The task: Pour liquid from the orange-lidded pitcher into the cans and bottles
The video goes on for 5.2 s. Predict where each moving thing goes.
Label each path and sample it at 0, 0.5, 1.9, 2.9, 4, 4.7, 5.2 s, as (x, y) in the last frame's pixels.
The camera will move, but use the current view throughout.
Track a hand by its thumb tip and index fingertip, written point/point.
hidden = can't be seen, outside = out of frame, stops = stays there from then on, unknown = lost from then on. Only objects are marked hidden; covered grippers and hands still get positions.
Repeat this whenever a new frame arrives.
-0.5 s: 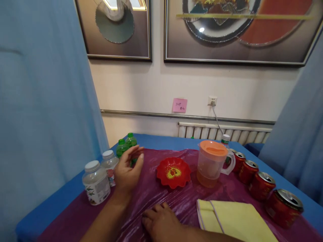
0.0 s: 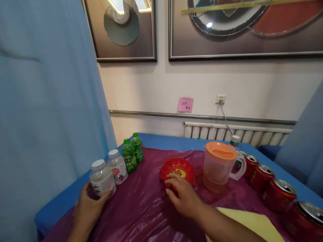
small clear bottle with white leaf-print label: (113, 174) (123, 169) (175, 161) (175, 161) (174, 158) (174, 160) (176, 161)
white bottle cap: (108, 158) (116, 154) (189, 164) (190, 163) (195, 162) (185, 211) (185, 208)
right hand: (169, 192)/(163, 186) (187, 172)/(182, 169) (189, 166)/(188, 162) (190, 166)/(189, 160) (193, 168)/(195, 156) (182, 216)/(186, 211) (239, 156)/(239, 159)

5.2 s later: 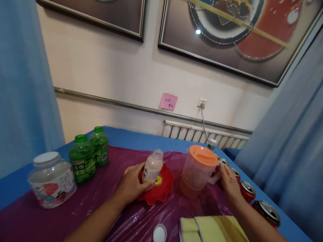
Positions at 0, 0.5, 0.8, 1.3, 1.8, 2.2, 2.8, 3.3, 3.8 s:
orange-lidded pitcher: (198, 171) (198, 163) (197, 157) (194, 153) (191, 152) stops
left hand: (151, 180)/(149, 164) (151, 184)/(151, 167) (153, 186)/(152, 168) (152, 187)/(150, 169) (153, 188)/(151, 172) (154, 188)/(151, 174) stops

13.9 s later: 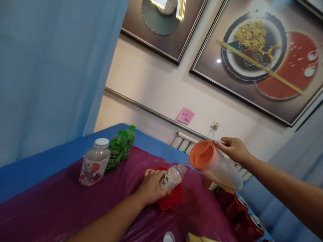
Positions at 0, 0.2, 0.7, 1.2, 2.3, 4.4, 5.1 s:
small clear bottle with white leaf-print label: (173, 178) (172, 178) (173, 178) (173, 178) (173, 178) (169, 173) (169, 174)
white bottle cap: (169, 237) (169, 237) (169, 237) (169, 237) (169, 237) (169, 237) (186, 197)
orange-lidded pitcher: (216, 166) (215, 166) (215, 166) (215, 166) (216, 167) (214, 177) (214, 177)
left hand: (170, 195)/(168, 178) (170, 194)/(168, 178) (170, 194)/(168, 178) (170, 195)/(168, 178) (170, 195)/(168, 178) (167, 184)/(167, 169) (167, 187)/(166, 169)
right hand: (212, 142)/(228, 148) (212, 143)/(228, 149) (212, 142)/(228, 148) (212, 143)/(228, 149) (212, 144)/(228, 149) (231, 182)/(229, 184) (163, 241)/(161, 228)

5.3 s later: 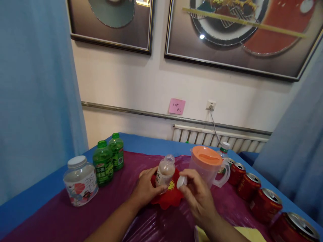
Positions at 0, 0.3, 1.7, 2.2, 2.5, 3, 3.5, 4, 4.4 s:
small clear bottle with white leaf-print label: (165, 173) (168, 179) (171, 183) stops
white bottle cap: (182, 182) (187, 170) (186, 178) (186, 176) (185, 178) (188, 175) (189, 180) (187, 178) (187, 177)
left hand: (165, 187)/(162, 168) (165, 192)/(168, 172) (168, 196)/(171, 176) (167, 195)/(171, 176) (167, 195)/(171, 177) (166, 196)/(171, 177) (167, 197)/(172, 178) (166, 195)/(171, 176) (167, 195)/(170, 176)
right hand: (177, 198)/(174, 186) (185, 176)/(193, 175) (183, 189)/(189, 170) (182, 187)/(188, 169) (186, 183)/(184, 169) (189, 182)/(188, 170) (183, 185)/(187, 172) (188, 185)/(188, 170) (188, 183)/(187, 169)

